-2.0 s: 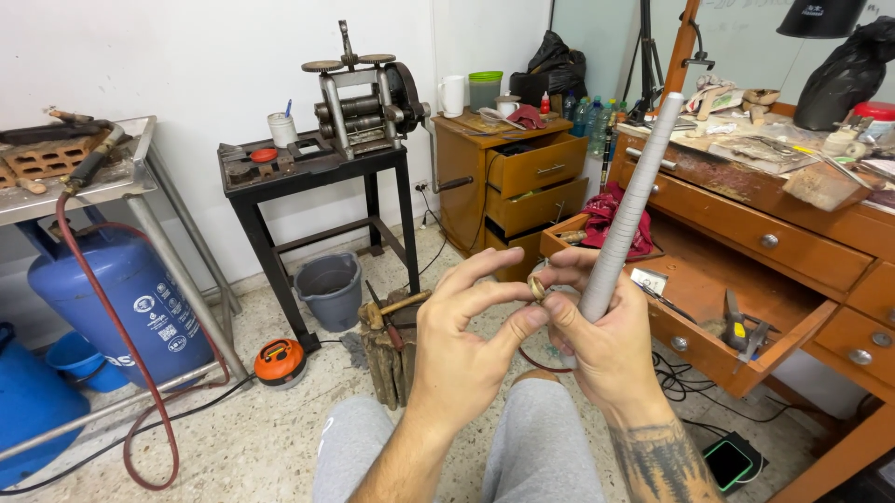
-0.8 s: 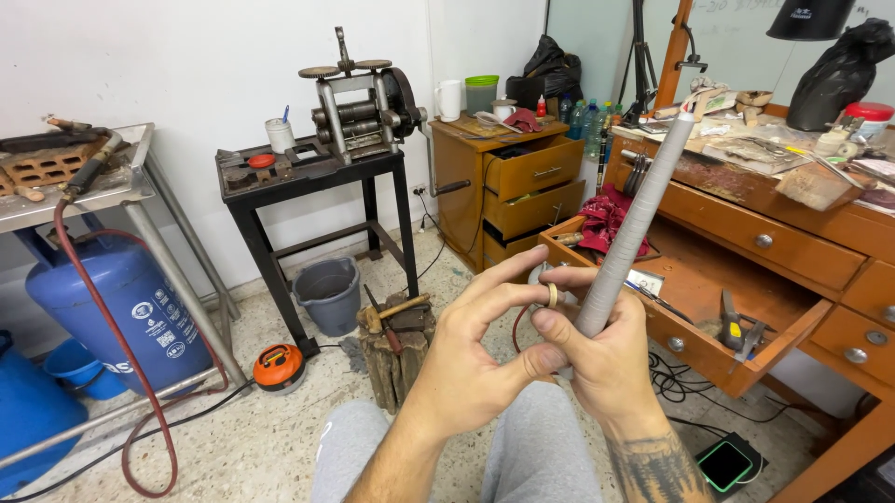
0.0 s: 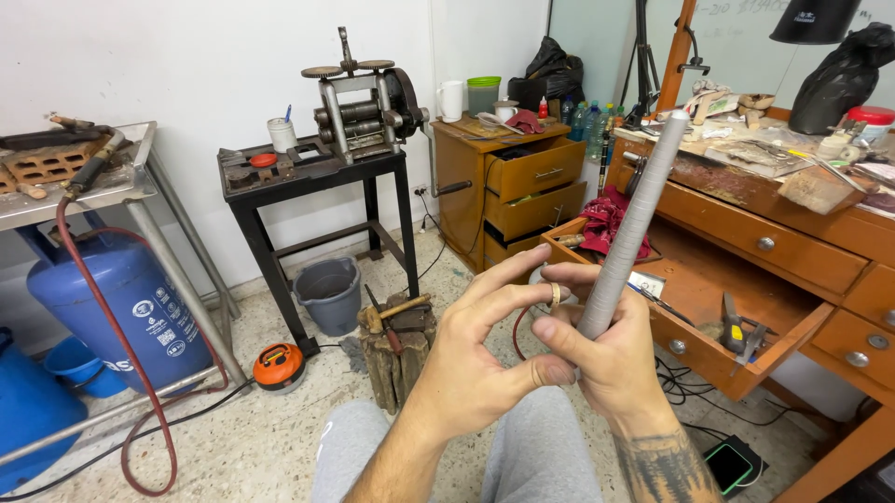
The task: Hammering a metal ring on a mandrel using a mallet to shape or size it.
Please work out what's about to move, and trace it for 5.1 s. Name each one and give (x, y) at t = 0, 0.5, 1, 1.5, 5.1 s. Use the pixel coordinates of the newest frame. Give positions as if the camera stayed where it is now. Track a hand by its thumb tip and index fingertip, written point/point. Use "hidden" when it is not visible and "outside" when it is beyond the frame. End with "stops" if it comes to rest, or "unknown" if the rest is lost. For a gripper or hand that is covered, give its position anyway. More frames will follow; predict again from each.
small gold ring: (555, 295) (554, 296) (558, 297) (561, 297) (438, 284)
left hand: (575, 371)/(562, 292) (573, 377)/(559, 295) (578, 382)/(566, 296) (574, 386)/(564, 296) (436, 286)/(445, 281)

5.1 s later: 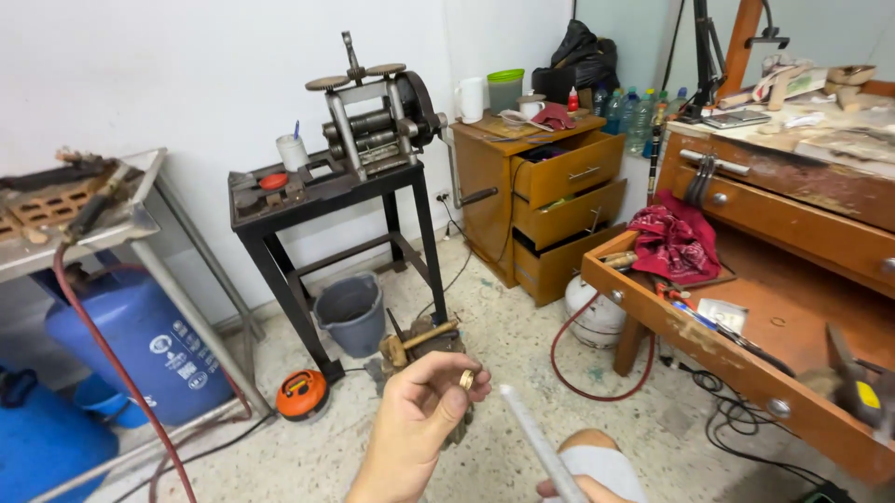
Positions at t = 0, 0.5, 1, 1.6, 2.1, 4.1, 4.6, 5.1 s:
small gold ring: (467, 379) outside (465, 479) (562, 451) (581, 443) (426, 384) hidden hidden
grey tapered ring sizing stick: hidden outside outside (737, 393) (713, 334) hidden hidden hidden
wooden mallet: (414, 342) (414, 342) (414, 342) (414, 342) (414, 342) (414, 342) (410, 349) (393, 321)
left hand: (464, 389)/(476, 367) outside/(557, 490) outside/(479, 453) (592, 475)/(549, 427) (624, 485)/(571, 443) (431, 386)/(429, 379) (432, 394)/(439, 394) unknown

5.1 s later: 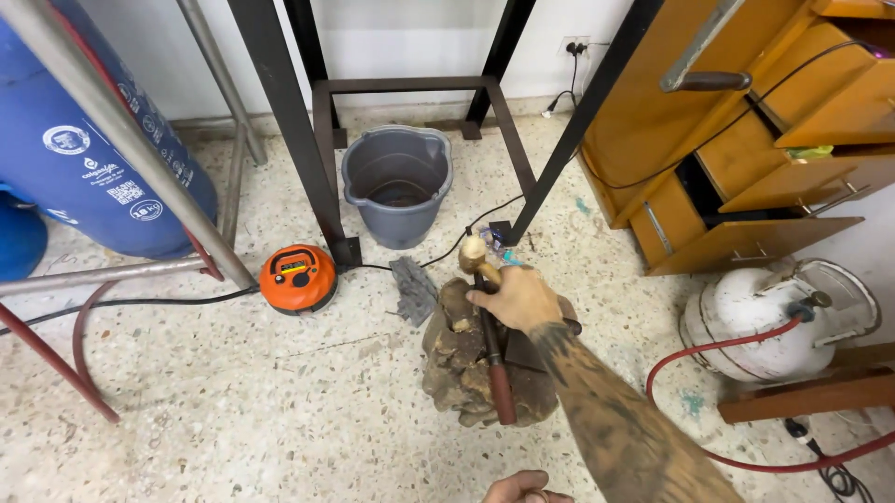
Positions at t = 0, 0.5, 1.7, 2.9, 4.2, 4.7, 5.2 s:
wooden mallet: (482, 265) (505, 271) (514, 360) (623, 300) (616, 324) (594, 340) (584, 352)
steel mandrel with red handle: (492, 342) (503, 324) (514, 307) (524, 296) (530, 305) (532, 305) (527, 312)
right hand: (469, 297)/(500, 300) (498, 298)/(509, 307) (514, 370)/(508, 328) (641, 378)/(635, 312) (652, 421)/(643, 354) (631, 427)/(618, 360) (623, 441)/(606, 375)

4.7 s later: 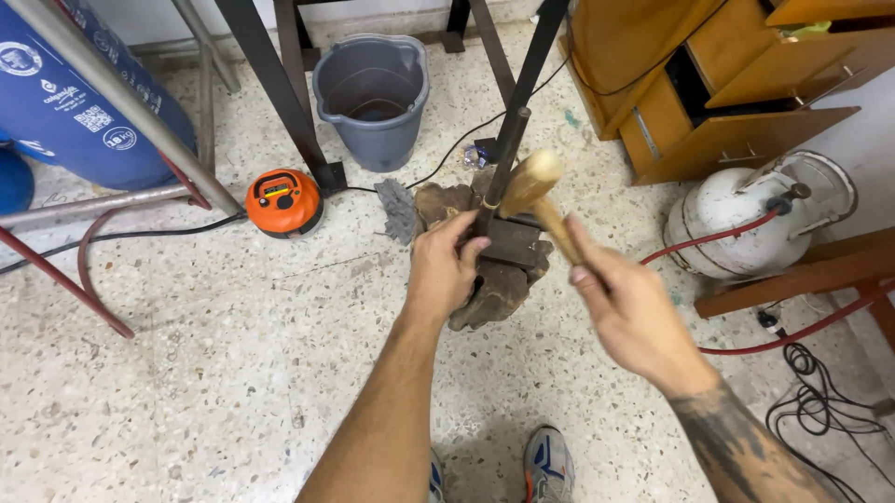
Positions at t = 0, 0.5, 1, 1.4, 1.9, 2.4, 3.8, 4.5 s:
small gold ring: (489, 204) (484, 208) (483, 206) (478, 208) (485, 214) (488, 215) (481, 209) (469, 198)
wooden mallet: (540, 201) (533, 216) (552, 179) (539, 198) (547, 190) (556, 167) (582, 164) (547, 204)
steel mandrel with red handle: (495, 189) (488, 193) (489, 190) (481, 191) (490, 196) (495, 198) (486, 191) (472, 182)
left hand: (486, 243)/(484, 219) (480, 250)/(480, 220) (484, 242)/(481, 208) (477, 245)/(476, 210) (496, 246)/(480, 221) (489, 251)/(484, 219) (474, 247)/(468, 218) (466, 238)/(468, 206)
right hand: (573, 278)/(565, 221) (568, 294)/(555, 238) (574, 276)/(572, 202) (577, 275)/(567, 214) (577, 274)/(577, 211) (584, 276)/(558, 199) (606, 261)/(606, 199) (565, 289)/(571, 231)

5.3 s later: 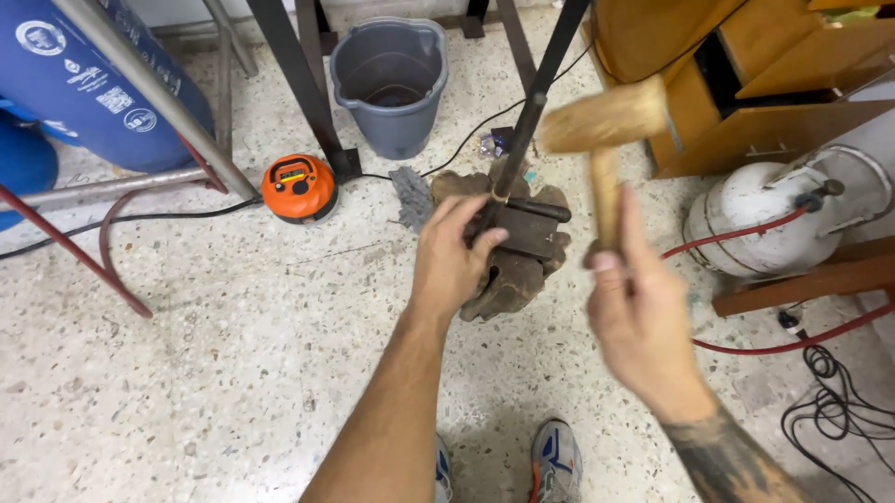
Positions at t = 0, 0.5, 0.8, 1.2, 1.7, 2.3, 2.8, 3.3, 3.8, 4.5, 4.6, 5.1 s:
small gold ring: (499, 197) (481, 194) (489, 194) (480, 212) (477, 198) (479, 198) (501, 234) (501, 310) (508, 331) stops
wooden mallet: (603, 145) (615, 138) (594, 138) (535, 187) (536, 180) (535, 191) (657, 240) (573, 330) (627, 351) (543, 344) (642, 358) (593, 336)
steel mandrel with red handle: (505, 180) (484, 177) (495, 177) (484, 196) (482, 183) (484, 182) (511, 269) (503, 348) (510, 363) stops
left hand: (500, 234)/(492, 200) (481, 228)/(483, 202) (481, 236)/(482, 207) (500, 228)/(487, 196) (489, 227)/(486, 207) (484, 226)/(481, 199) (513, 276)/(523, 260) (501, 364)/(505, 339) (509, 375)/(525, 379) (499, 377)/(526, 394) stops
right hand: (595, 257)/(618, 183) (612, 250)/(638, 180) (566, 264)/(572, 196) (565, 274)/(562, 212) (550, 274)/(553, 202) (558, 264)/(552, 211) (661, 323)/(647, 293) (601, 399)/(591, 374) (597, 413)/(586, 398) (561, 414)/(553, 424) (608, 413)/(590, 412) (596, 411)/(582, 415)

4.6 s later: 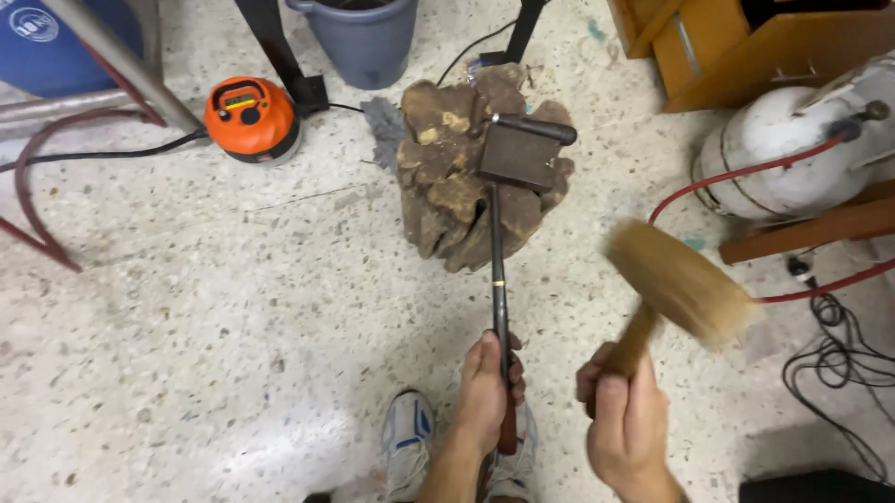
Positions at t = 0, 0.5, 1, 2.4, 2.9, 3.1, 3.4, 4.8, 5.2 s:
wooden mallet: (660, 302) (597, 279) (630, 299) (582, 290) (527, 311) (542, 309) (529, 308) (526, 310) (630, 304)
left hand: (487, 330)/(516, 349) (482, 329)/(514, 354) (482, 329)/(509, 350) (495, 333)/(511, 335) (492, 331)/(506, 347) (494, 332)/(511, 346) (488, 328)/(504, 348) (486, 329)/(499, 344) (484, 324)/(500, 340)
right hand: (617, 368)/(592, 367) (599, 366)/(582, 371) (624, 376)/(596, 391) (584, 371)/(566, 380) (552, 382)/(549, 396) (556, 385)/(550, 396) (551, 379)/(545, 404) (539, 378)/(534, 401) (599, 377)/(576, 377)

